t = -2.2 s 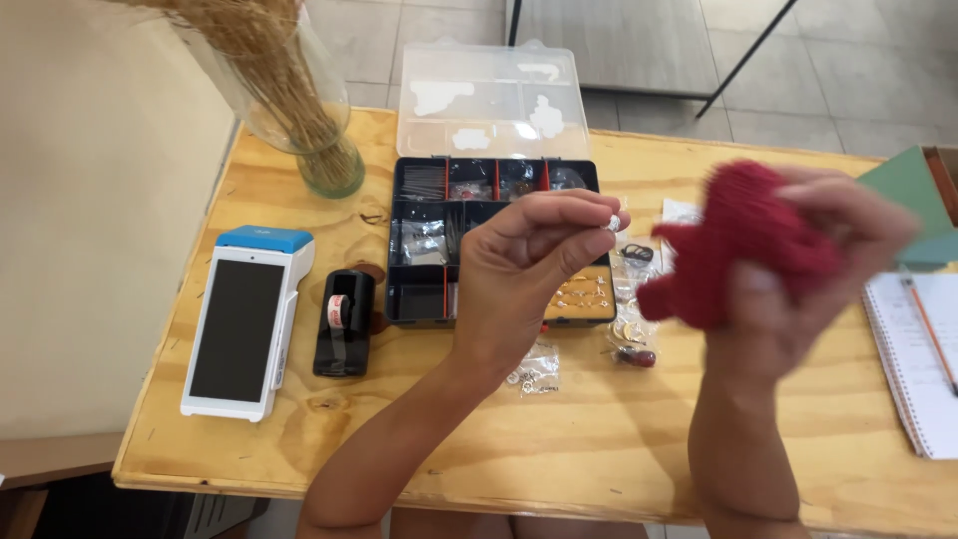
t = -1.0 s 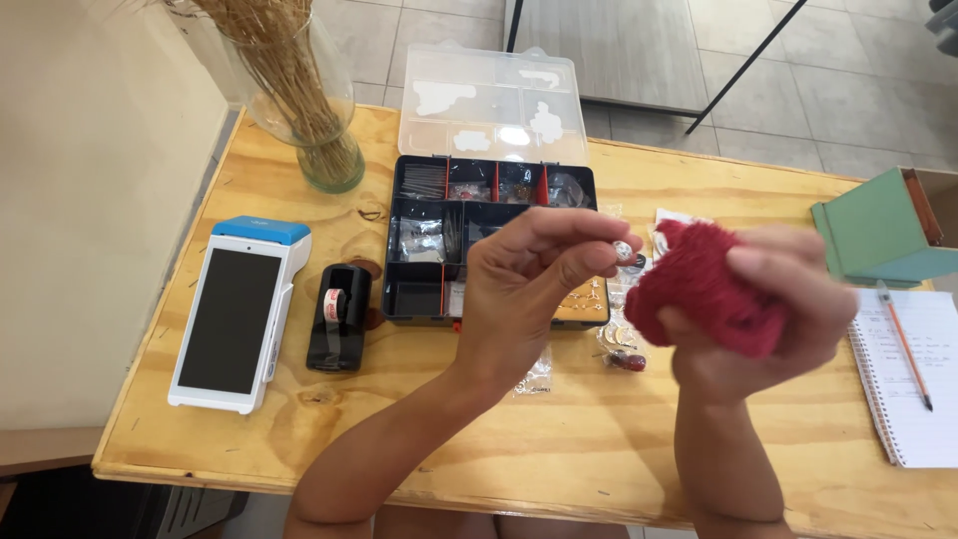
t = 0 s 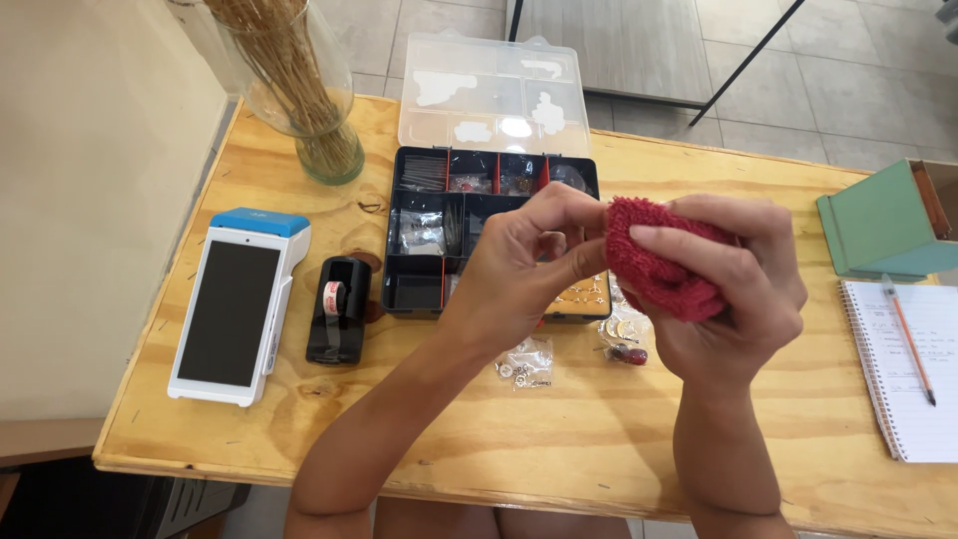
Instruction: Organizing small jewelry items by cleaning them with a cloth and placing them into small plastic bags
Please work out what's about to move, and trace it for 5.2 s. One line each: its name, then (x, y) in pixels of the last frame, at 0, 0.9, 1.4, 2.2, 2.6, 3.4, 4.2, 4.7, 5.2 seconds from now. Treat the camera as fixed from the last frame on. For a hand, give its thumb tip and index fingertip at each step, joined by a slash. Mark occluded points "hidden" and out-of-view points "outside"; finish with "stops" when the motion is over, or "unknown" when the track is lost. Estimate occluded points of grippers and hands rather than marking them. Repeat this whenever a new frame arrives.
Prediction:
red cloth: (665, 260) (703, 278) (670, 264) (657, 239) (665, 251) (625, 393) stops
small silver charm: (638, 254) (611, 225) (606, 227) (598, 231) (581, 210) (643, 308) (649, 295) (558, 252) (518, 243)
left hand: (617, 251)/(630, 225) (607, 233)/(604, 218) (620, 252)/(617, 226) (600, 226)/(596, 218) (585, 225)/(579, 202) (631, 322)/(645, 300) (636, 296)/(647, 289) (546, 254)/(567, 252) (509, 246)/(522, 236)
right hand: (625, 253)/(650, 235) (703, 295)/(743, 263) (642, 266)/(628, 269) (660, 230)/(631, 231) (646, 249)/(640, 225) (683, 344)/(696, 271) (628, 299)/(655, 273) (549, 223)/(544, 211) (511, 208)/(517, 200)

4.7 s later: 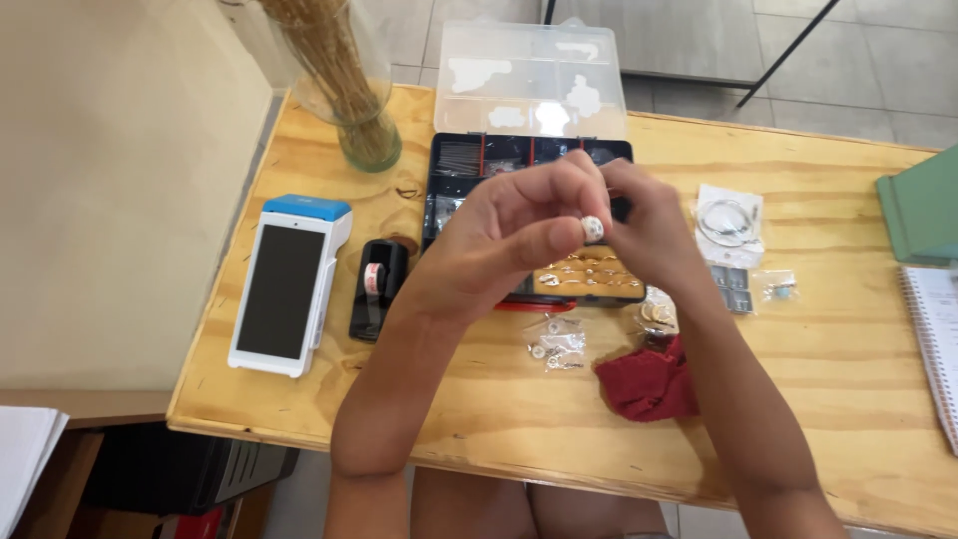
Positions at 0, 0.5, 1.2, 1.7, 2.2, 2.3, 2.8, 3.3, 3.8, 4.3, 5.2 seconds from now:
small silver charm: (591, 229) (551, 219) (577, 196) hidden hidden hidden hidden (687, 222) (653, 186) (652, 193) (641, 268)
clear plastic bag with black lettering: hidden hidden hidden (705, 206) (685, 195) (686, 195) (642, 181) (649, 197) (628, 163) (641, 172) (660, 195)
left hand: (579, 231)/(601, 230) (543, 221)/(555, 213) (567, 203)/(577, 187) (668, 255)/(667, 235) (680, 226)/(677, 218) (681, 236)/(673, 220) (666, 224)/(658, 208) (670, 237)/(659, 206) (613, 194)/(643, 172) (638, 196)/(663, 205) (646, 221)/(658, 203)
right hand: (584, 207)/(579, 195) (544, 193)/(551, 184) (592, 182)/(605, 190) (715, 190)/(689, 189) (707, 188)/(703, 178) (696, 189)/(698, 178) (699, 221)/(721, 190) (668, 225)/(706, 211) (656, 213)/(673, 197) (673, 186)/(649, 177) (635, 250)/(640, 214)

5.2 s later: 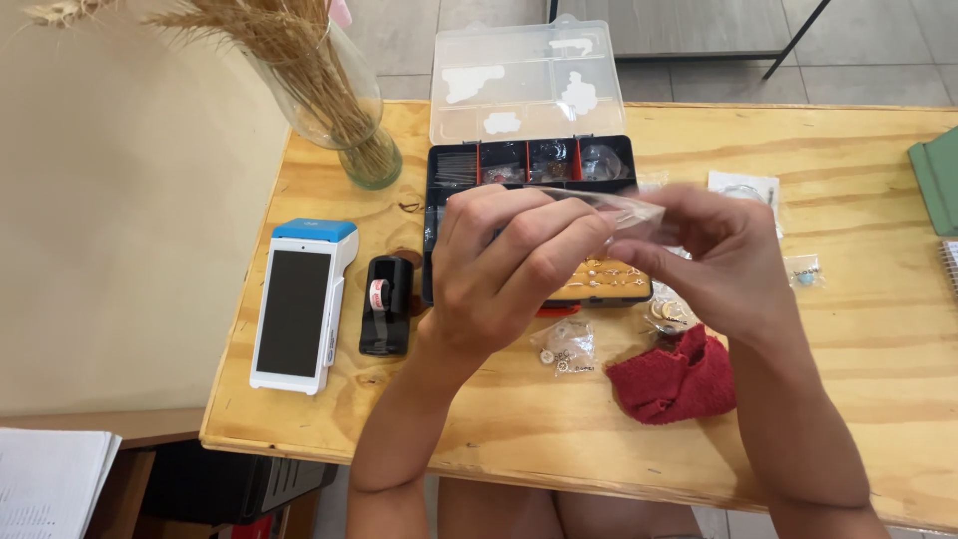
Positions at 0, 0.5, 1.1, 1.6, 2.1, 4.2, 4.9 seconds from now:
small silver charm: (595, 285) (583, 341) hidden hidden hidden hidden hidden
clear plastic bag with black lettering: (606, 210) (604, 309) (625, 178) (613, 205) (696, 341) (817, 301) (817, 301)
small clear plastic bag: hidden hidden hidden hidden hidden (545, 340) (632, 252)
left hand: (594, 238)/(604, 218) (577, 253)/(573, 251) (605, 237)/(552, 142) (625, 233)/(639, 235) (746, 329)/(751, 311) unknown
right hand: (611, 259)/(614, 220) (661, 209)/(565, 289) (649, 221)/(659, 217) (659, 222)/(658, 219) (764, 321)/(765, 314) (555, 344)/(551, 325) (635, 243)/(654, 247)

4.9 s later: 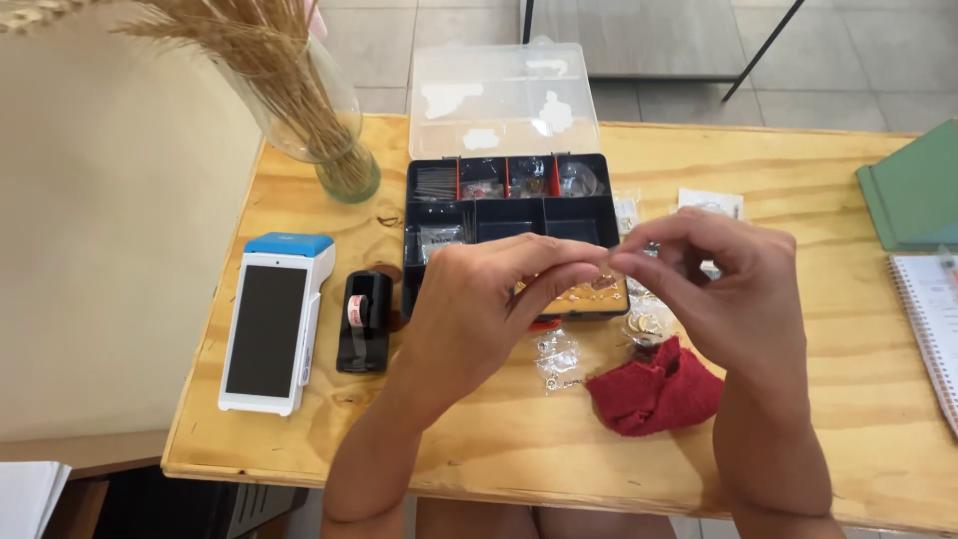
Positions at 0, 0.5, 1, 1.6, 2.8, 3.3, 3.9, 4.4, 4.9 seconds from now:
small clear plastic bag: (606, 266) (592, 207) (584, 209) (606, 192) (580, 183) (588, 212) (596, 172) hidden hidden
round gold pendant: hidden hidden hidden (603, 207) hidden (598, 224) (568, 248) (552, 232) (533, 211)
left hand: (588, 268)/(600, 260) (588, 217)/(589, 216) (584, 233)/(572, 226) (590, 221)/(576, 225) (535, 184)/(555, 181) (553, 206)/(565, 205) (550, 204)/(575, 194) (430, 158)/(442, 141) (524, 180)/(557, 149)
right hand: (609, 258)/(627, 261) (578, 222)/(612, 215) (587, 244)/(611, 229) (636, 196)/(625, 199) (587, 188)/(584, 175) (604, 209)/(601, 199) (624, 169)/(618, 160) (509, 219)/(508, 224) (534, 229)/(538, 198)

